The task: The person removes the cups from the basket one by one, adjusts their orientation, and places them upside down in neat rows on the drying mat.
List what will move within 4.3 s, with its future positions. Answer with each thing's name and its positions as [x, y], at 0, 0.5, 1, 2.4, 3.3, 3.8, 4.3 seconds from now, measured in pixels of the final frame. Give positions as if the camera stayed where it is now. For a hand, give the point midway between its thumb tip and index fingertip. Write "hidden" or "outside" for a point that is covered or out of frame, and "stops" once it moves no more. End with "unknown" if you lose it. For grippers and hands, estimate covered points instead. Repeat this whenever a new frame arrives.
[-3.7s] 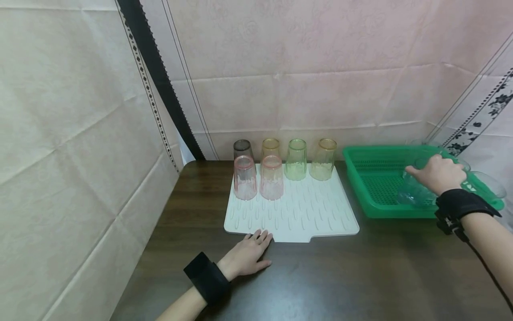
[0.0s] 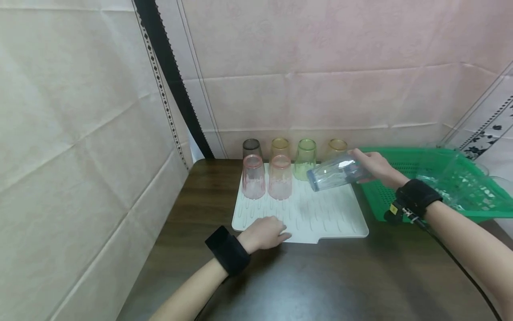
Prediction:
blue translucent glass: [335, 171] [333, 173] [332, 176] [320, 178] [312, 183] stops
left hand: [284, 237] [312, 178] [315, 178] [317, 163] [315, 168] [313, 170] [313, 172]
right hand: [349, 154] [347, 157] [349, 160] [362, 193] stops

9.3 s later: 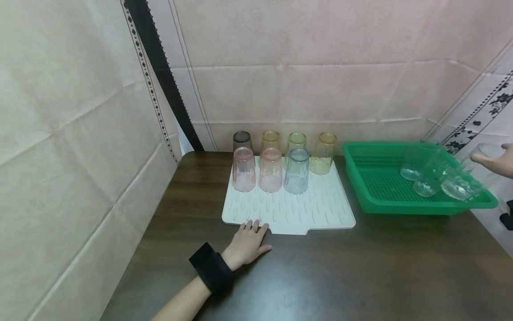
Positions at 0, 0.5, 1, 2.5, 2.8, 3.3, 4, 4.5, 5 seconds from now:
clear faceted glass: hidden hidden hidden [401, 159] [397, 159] [386, 159] [376, 158] [370, 156] [362, 155]

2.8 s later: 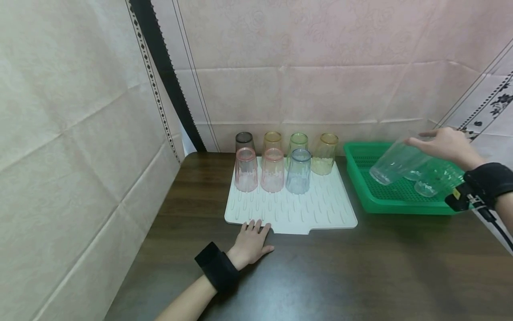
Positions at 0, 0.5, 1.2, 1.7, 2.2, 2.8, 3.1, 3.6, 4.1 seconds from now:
clear faceted glass: [398, 160] [387, 159] [377, 159] [371, 157] [364, 155] [353, 157] [349, 157] [343, 158] [335, 159]
right hand: [409, 139] [399, 138] [396, 142] [393, 140] [385, 138] [373, 139] [371, 139] [363, 139] [353, 140]

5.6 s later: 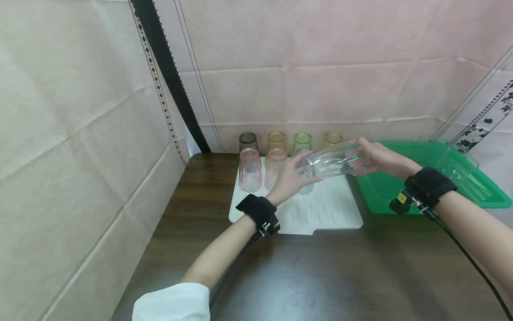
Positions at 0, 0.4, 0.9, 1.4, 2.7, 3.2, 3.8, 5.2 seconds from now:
clear faceted glass: [330, 160] [332, 159] [331, 153] [333, 158] [335, 175] stops
left hand: [316, 164] [317, 159] [316, 149] [325, 149] [337, 159] [339, 159] [340, 166] [346, 159]
right hand: [350, 141] [353, 149] [356, 183] [354, 195] [352, 205] stops

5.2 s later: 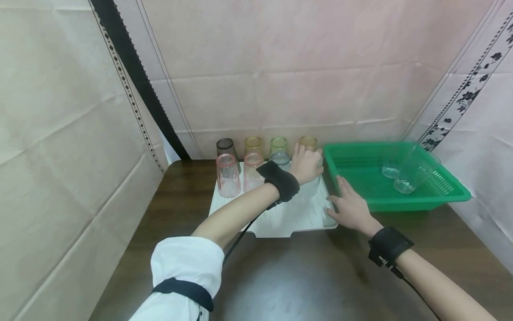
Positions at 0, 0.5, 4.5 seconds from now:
clear smooth glass: [415, 172] [415, 172] [397, 167]
left hand: [320, 161] [300, 175] unknown
right hand: [327, 204] [327, 205] [409, 148]

